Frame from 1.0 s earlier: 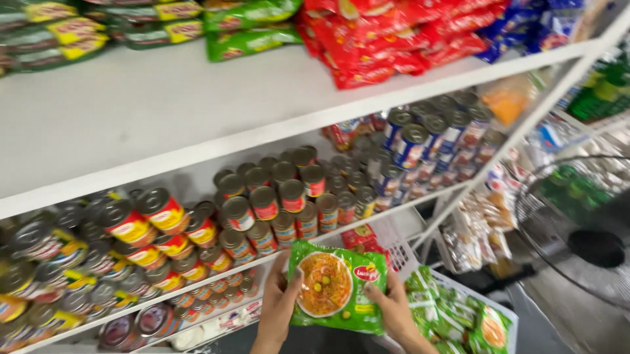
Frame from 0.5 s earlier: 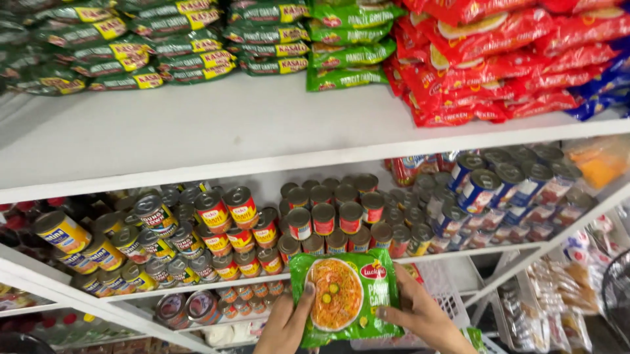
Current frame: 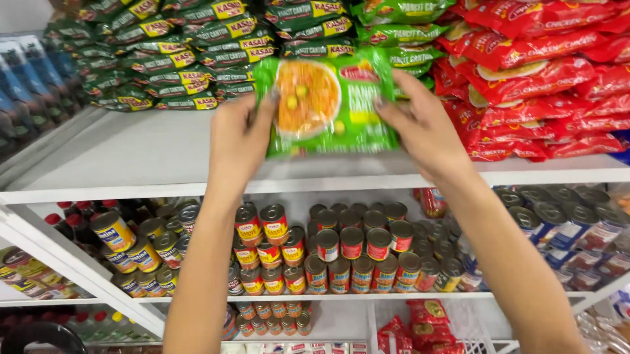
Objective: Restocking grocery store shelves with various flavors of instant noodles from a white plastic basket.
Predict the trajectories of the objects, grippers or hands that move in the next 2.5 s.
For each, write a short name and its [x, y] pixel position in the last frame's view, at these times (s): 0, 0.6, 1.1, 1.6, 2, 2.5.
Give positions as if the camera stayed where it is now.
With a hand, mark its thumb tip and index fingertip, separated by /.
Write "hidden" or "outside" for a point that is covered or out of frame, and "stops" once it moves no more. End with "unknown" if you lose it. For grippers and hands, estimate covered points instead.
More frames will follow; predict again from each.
light green pancit canton noodle packet: [325, 104] [305, 104] [307, 110] [309, 108] [306, 107] [341, 97]
left hand: [272, 99]/[267, 121] [274, 104]/[270, 109] [276, 108]/[268, 104] [298, 127]/[296, 102] [300, 128]/[298, 102] [387, 182]/[388, 167]
right hand: [375, 109]/[371, 77] [340, 96]/[336, 79] [344, 94]/[343, 94] [325, 120]/[325, 104] [322, 121]/[325, 102] [495, 209]/[492, 208]

